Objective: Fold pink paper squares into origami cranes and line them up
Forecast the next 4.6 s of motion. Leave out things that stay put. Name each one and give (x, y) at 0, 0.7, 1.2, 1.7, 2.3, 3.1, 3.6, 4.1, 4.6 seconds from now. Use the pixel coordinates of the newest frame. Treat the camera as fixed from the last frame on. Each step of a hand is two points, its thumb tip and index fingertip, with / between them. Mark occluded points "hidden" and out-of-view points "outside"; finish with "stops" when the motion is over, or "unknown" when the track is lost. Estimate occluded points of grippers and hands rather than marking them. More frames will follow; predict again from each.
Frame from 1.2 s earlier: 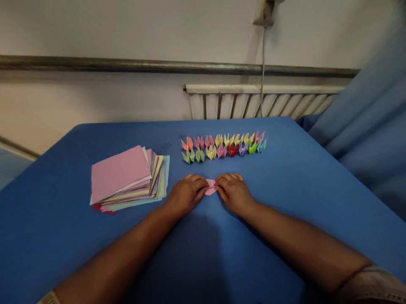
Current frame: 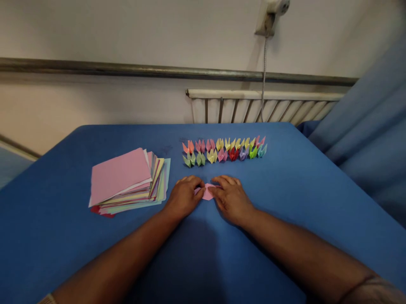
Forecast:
left hand: (204, 188)/(204, 189) (207, 190)/(203, 189) (205, 191)/(206, 185) (204, 192)/(205, 191) (201, 189)/(204, 188) (204, 193)/(203, 197) (205, 199)/(203, 196) (202, 195)/(203, 196) (203, 195)/(202, 196)
right hand: (214, 195)/(207, 189) (213, 188)/(215, 187) (210, 190)/(211, 184) (209, 192)/(209, 184) (213, 190)/(204, 180) (215, 194)/(218, 197) (216, 201)/(212, 199) (216, 200)/(217, 201) (218, 207)/(210, 199)

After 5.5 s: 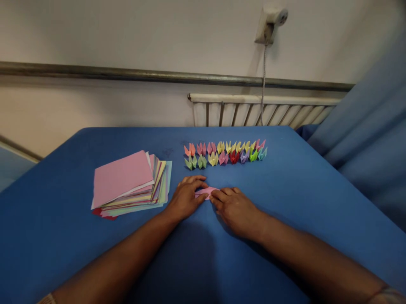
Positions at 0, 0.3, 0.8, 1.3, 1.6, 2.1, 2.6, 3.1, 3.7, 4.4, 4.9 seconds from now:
pink origami crane paper: (207, 193) (208, 195) (206, 195) (210, 195) (210, 194) (210, 195) (211, 195) (212, 194) (217, 191) stops
left hand: (205, 195)/(208, 188) (206, 195)/(209, 194) (204, 193)/(209, 190) (208, 201)/(210, 199) (208, 197)/(209, 197) (207, 193)/(208, 195) (208, 192)/(207, 196) (209, 192)/(209, 191) (217, 190)/(214, 185) (217, 191)/(214, 187) (218, 190)/(217, 185)
right hand: (216, 210)/(208, 199) (217, 209)/(208, 198) (216, 212)/(208, 199) (214, 200)/(210, 197) (214, 198)/(212, 197) (214, 193)/(212, 196) (214, 191)/(215, 194) (219, 188)/(219, 189) (221, 181)/(224, 176) (226, 178)/(229, 171) (222, 186)/(225, 183)

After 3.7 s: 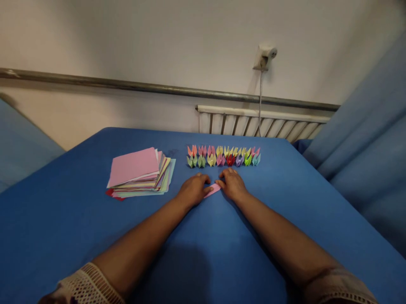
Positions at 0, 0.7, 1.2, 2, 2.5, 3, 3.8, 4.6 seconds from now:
pink origami crane paper: (213, 190) (214, 190) (214, 189) (211, 182) (213, 181) (213, 186) (213, 186) (214, 181)
left hand: (212, 188)/(210, 184) (212, 189)/(210, 186) (214, 188)/(213, 184) (216, 178)/(210, 184) (215, 177)/(211, 178) (214, 176)/(210, 178) (209, 171)/(207, 174) (214, 174)/(211, 177)
right hand: (217, 181)/(220, 177) (222, 179)/(226, 173) (218, 186)/(221, 184) (214, 176)/(215, 173) (215, 175)/(218, 179) (211, 181)/(216, 183) (210, 184)/(214, 186) unknown

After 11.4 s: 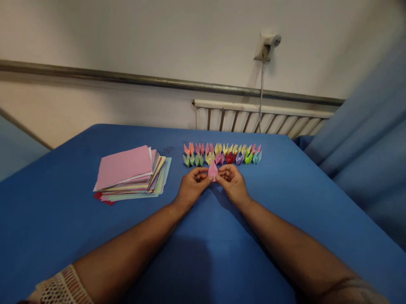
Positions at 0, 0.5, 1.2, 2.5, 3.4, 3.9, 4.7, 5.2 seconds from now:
left hand: (214, 177)/(209, 172) (213, 177)/(209, 181) (215, 176)/(211, 182) (212, 176)/(207, 178) (217, 178)/(213, 176) (216, 178)/(212, 174) (215, 177)/(210, 178) (211, 173)/(207, 177)
right hand: (215, 177)/(220, 172) (214, 177)/(217, 181) (216, 175)/(218, 182) (211, 180)/(213, 179) (220, 175)/(220, 176) (215, 177)/(217, 180) (212, 180)/(216, 181) (209, 182)/(214, 184)

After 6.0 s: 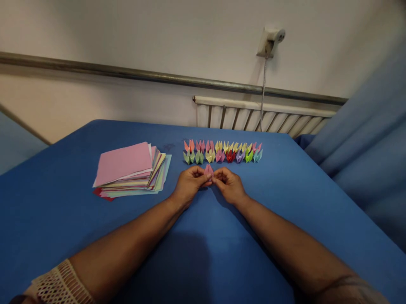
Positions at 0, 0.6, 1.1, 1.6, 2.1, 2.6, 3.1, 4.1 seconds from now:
left hand: (214, 174)/(208, 176) (217, 177)/(212, 179) (217, 178)/(212, 180) (213, 174)/(211, 176) (215, 177)/(213, 178) (212, 174)/(209, 173) (213, 175)/(212, 174) (214, 173)/(210, 168)
right hand: (213, 179)/(213, 178) (218, 174)/(216, 175) (221, 171)/(220, 174) (210, 179)/(212, 178) (209, 181)/(209, 183) (210, 180)/(212, 182) (210, 179)/(211, 182) (212, 178)/(215, 183)

